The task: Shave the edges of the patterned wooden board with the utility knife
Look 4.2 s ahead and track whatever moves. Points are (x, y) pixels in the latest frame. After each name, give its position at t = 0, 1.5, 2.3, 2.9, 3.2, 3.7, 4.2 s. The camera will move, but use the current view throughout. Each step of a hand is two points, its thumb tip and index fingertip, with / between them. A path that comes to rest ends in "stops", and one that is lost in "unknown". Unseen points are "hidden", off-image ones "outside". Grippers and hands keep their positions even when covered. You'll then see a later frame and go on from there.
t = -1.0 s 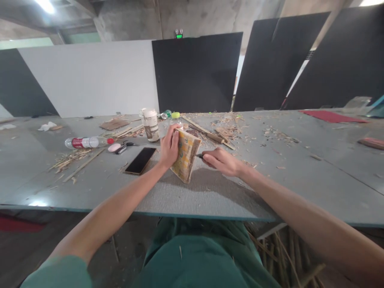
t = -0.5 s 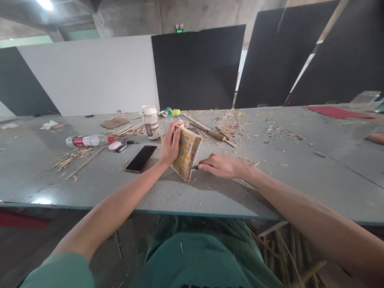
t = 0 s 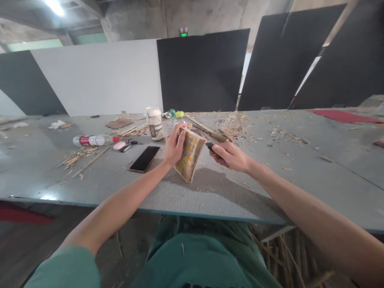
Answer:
black and yellow utility knife: (213, 149) (201, 170) (208, 153) (198, 167) (207, 150) (205, 154) (198, 175)
right hand: (210, 149)/(217, 163) (199, 170)/(211, 175) (205, 150)/(216, 164) (196, 171)/(210, 177) (206, 149)/(216, 161) (202, 154)/(214, 164) (197, 171)/(210, 173)

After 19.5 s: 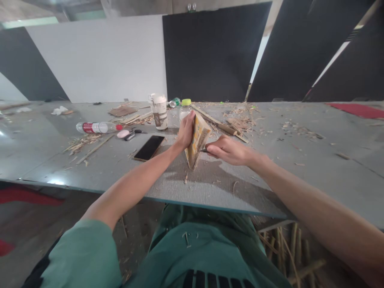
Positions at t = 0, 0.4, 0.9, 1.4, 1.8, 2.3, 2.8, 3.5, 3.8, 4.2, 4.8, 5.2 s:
black and yellow utility knife: (208, 150) (207, 150) (208, 152) (204, 162) (206, 157) (200, 167) (200, 163) (201, 165) (205, 156) (206, 156) (204, 156) (209, 151)
right hand: (204, 151)/(217, 160) (203, 149)/(215, 161) (202, 149)/(216, 163) (202, 155)/(211, 164) (205, 147)/(215, 160) (199, 155)/(209, 164) (202, 151)/(209, 160) (201, 153)/(209, 161) (204, 147)/(209, 157) (205, 147)/(211, 158) (205, 147)/(208, 156) (207, 143)/(210, 154)

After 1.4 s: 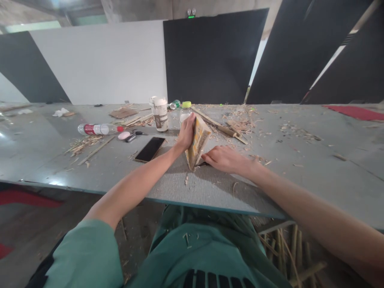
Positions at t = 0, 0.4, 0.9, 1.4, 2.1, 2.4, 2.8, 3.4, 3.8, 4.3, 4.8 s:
black and yellow utility knife: (205, 163) (206, 158) (200, 168) (200, 164) (201, 166) (205, 157) (206, 158) (204, 157) (209, 152) (201, 164) (201, 163)
right hand: (202, 156)/(211, 166) (205, 148)/(215, 162) (199, 157)/(209, 166) (202, 152)/(209, 161) (202, 155)/(209, 162) (204, 149)/(209, 158) (206, 149)/(211, 159) (205, 148)/(208, 158) (208, 145)/(210, 156) (201, 155)/(209, 163) (201, 156)/(209, 164)

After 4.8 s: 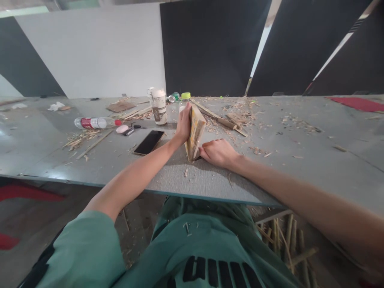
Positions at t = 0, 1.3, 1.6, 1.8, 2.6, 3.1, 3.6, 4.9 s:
right hand: (200, 148)/(209, 157) (203, 144)/(211, 153) (202, 148)/(209, 156) (202, 148)/(209, 156) (200, 149)/(209, 157) (206, 143)/(211, 151) (200, 147)/(208, 155) (200, 143)/(210, 153)

